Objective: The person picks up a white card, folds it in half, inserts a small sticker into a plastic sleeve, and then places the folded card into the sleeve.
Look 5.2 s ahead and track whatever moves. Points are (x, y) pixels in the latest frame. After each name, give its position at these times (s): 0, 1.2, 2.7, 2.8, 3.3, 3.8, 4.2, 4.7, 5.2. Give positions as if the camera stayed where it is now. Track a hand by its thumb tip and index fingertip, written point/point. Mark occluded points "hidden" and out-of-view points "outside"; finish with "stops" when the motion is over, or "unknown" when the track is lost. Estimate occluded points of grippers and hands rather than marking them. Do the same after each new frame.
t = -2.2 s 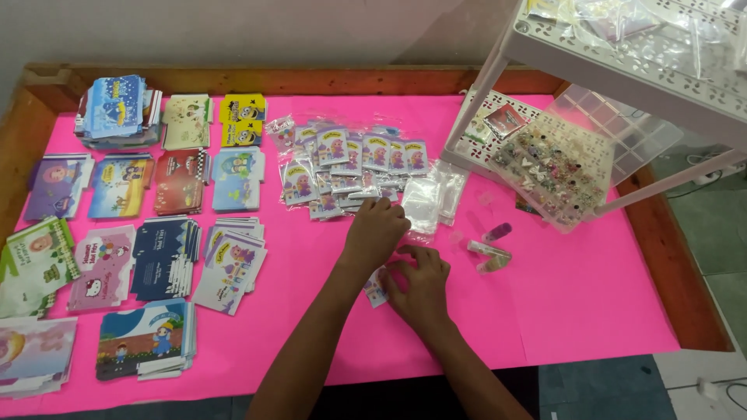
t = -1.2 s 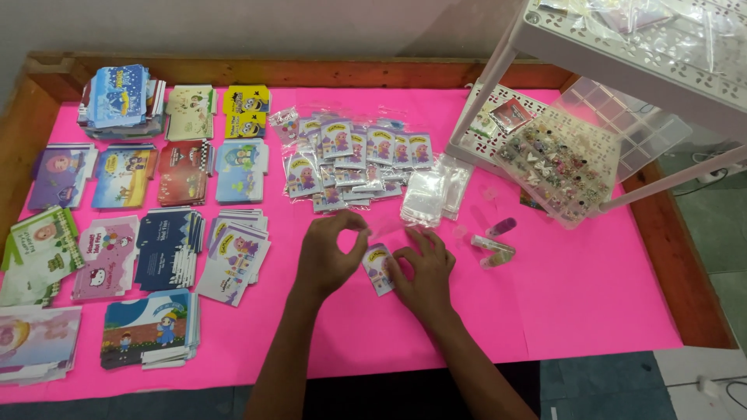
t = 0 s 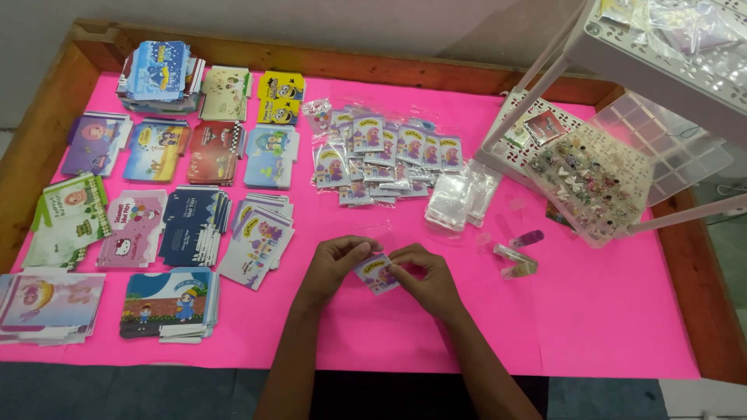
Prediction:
small purple cartoon envelope: (378, 274) (391, 221) (373, 273) (374, 275) (372, 264) (375, 245) (401, 152) (396, 144) (396, 144)
clear plastic sleeve: (373, 238) (382, 236) (373, 270) (374, 271) (372, 261) (375, 242) (401, 149) (396, 142) (396, 142)
left hand: (368, 244)/(377, 242) (381, 253)/(384, 247) (382, 252)/(387, 253) (381, 252)/(388, 254) (369, 245)/(377, 245) (354, 234)/(354, 213) (360, 233)/(368, 232) (365, 238)/(371, 237) (304, 232)/(291, 220)
right hand: (389, 269)/(386, 267) (403, 221)/(396, 220) (381, 257)/(379, 250) (380, 258)/(381, 252) (387, 261)/(387, 242) (392, 241)/(390, 237) (411, 149)/(416, 148) (404, 201)/(403, 191) (393, 269)/(389, 264)

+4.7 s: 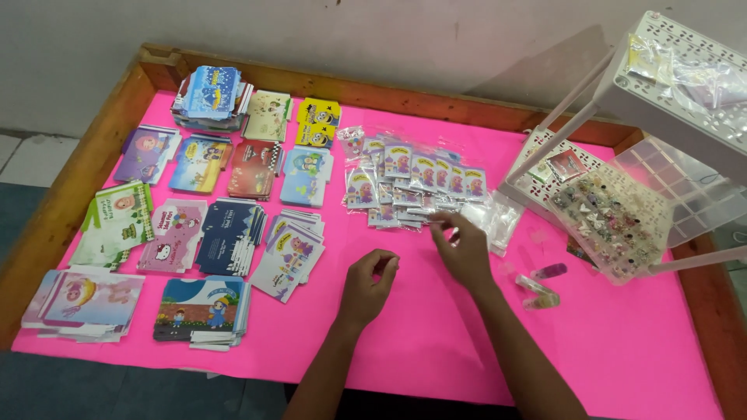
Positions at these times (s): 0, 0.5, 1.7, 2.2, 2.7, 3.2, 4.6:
white-backed printed envelope card: (285, 261) (283, 262) (401, 242) (403, 267) (395, 267) (399, 270) (409, 268)
left hand: (395, 261)/(399, 261) (336, 252)/(326, 239) (387, 270)/(386, 265) (380, 289)/(387, 281) (385, 293)/(383, 297) (401, 297)/(392, 301) (399, 296)/(395, 286)
right hand: (433, 228)/(431, 218) (418, 293)/(414, 288) (426, 297)/(441, 271) (435, 287)/(436, 284) (410, 308)/(420, 285) (413, 300)/(416, 295) (416, 303)/(413, 292)

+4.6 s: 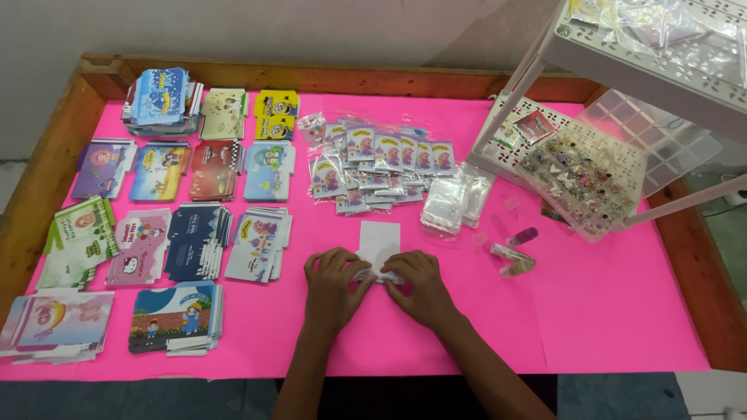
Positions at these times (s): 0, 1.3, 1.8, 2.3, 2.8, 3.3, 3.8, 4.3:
left hand: (372, 277)/(367, 267) (368, 281)/(363, 267) (384, 285)/(386, 273) (369, 282)/(373, 280) (381, 288)/(381, 288) (370, 281)/(366, 280) (372, 277)/(366, 278) (372, 271)/(370, 269)
right hand: (388, 282)/(384, 271) (394, 285)/(389, 277) (413, 278)/(396, 266) (393, 277)/(391, 275) (396, 280)/(396, 276) (393, 278)/(392, 274) (390, 276)/(391, 272) (390, 272)/(391, 268)

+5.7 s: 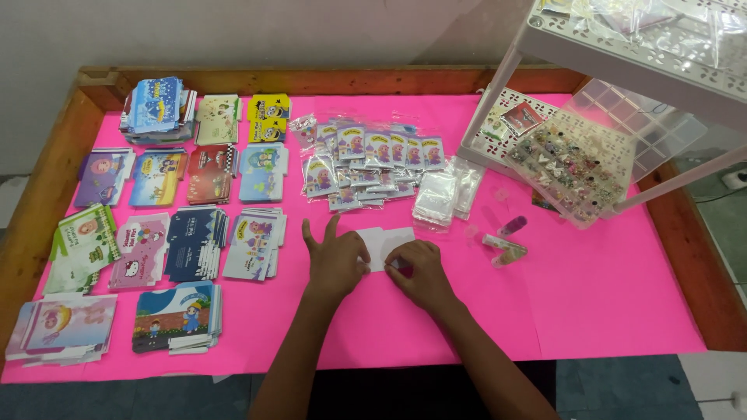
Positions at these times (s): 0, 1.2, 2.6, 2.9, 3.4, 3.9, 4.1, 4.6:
white-backed printed envelope card: (384, 246) (381, 243) (367, 246) stops
left hand: (367, 270)/(366, 263) (359, 268)/(353, 253) (359, 267)/(357, 259) (359, 266)/(356, 263) (355, 264)/(355, 264) (354, 263)/(355, 263) (358, 259)/(357, 254) (366, 264)/(358, 254)
right hand: (389, 268)/(387, 263) (410, 251)/(414, 236) (376, 272)/(371, 261) (374, 277)/(371, 263) (370, 276)/(367, 267) (369, 274)/(367, 267) (370, 275)/(367, 266) (385, 268)/(376, 266)

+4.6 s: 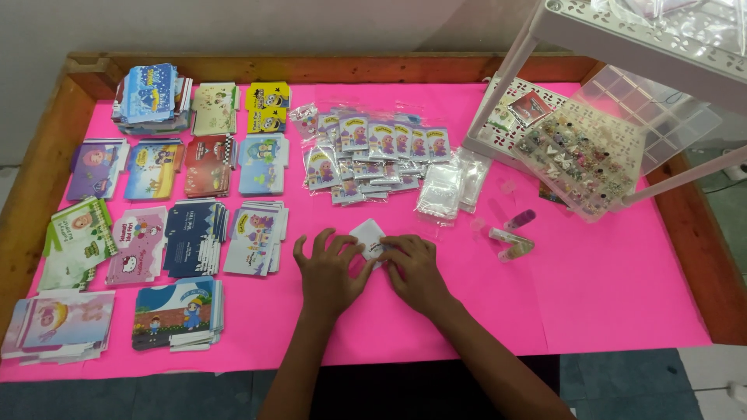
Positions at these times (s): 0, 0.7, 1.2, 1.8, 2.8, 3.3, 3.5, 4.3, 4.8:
white-backed printed envelope card: (370, 239) (369, 242) (371, 244) (376, 237) (374, 243) (374, 255) (379, 257) stops
left hand: (370, 259)/(361, 249) (371, 260)/(361, 248) (370, 261)/(360, 248) (386, 255)/(392, 236) (366, 252)/(365, 231) (371, 266)/(361, 249) (368, 266)/(372, 241) (376, 276)/(373, 239) (358, 260)/(364, 250)
right hand: (389, 263)/(380, 261) (392, 269)/(388, 248) (392, 275)/(393, 248) (392, 275)/(391, 247) (392, 274)/(392, 247) (394, 262)/(393, 250) (392, 259)/(393, 247) (407, 275)/(410, 254) (502, 259)/(542, 258)

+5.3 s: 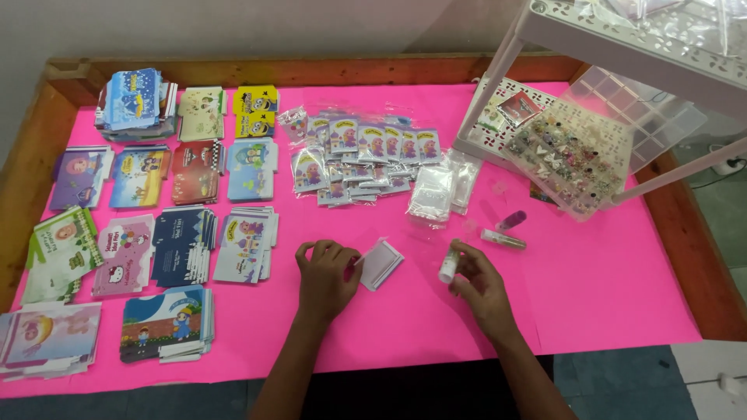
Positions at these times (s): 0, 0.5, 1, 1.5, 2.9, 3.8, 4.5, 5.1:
white-backed printed envelope card: (378, 264) (377, 262) (377, 262) (377, 263) (367, 268) (372, 281) stops
glue stick: (449, 266) (397, 266) (406, 251) (386, 264) (390, 253) (482, 252) (509, 254) (507, 253)
left hand: (357, 263)/(357, 259) (359, 264)/(354, 260) (356, 265)/(355, 260) (358, 263)/(356, 259) (357, 257)/(358, 254) (364, 278)/(369, 266) (371, 282)/(371, 274) (371, 285)/(375, 266)
right hand: (453, 277)/(453, 246) (389, 278)/(398, 275) (397, 261)/(408, 256) (377, 278)/(393, 274) (384, 267)/(395, 259) (476, 256)/(477, 247) (497, 260)/(517, 258) (436, 299)/(439, 276)

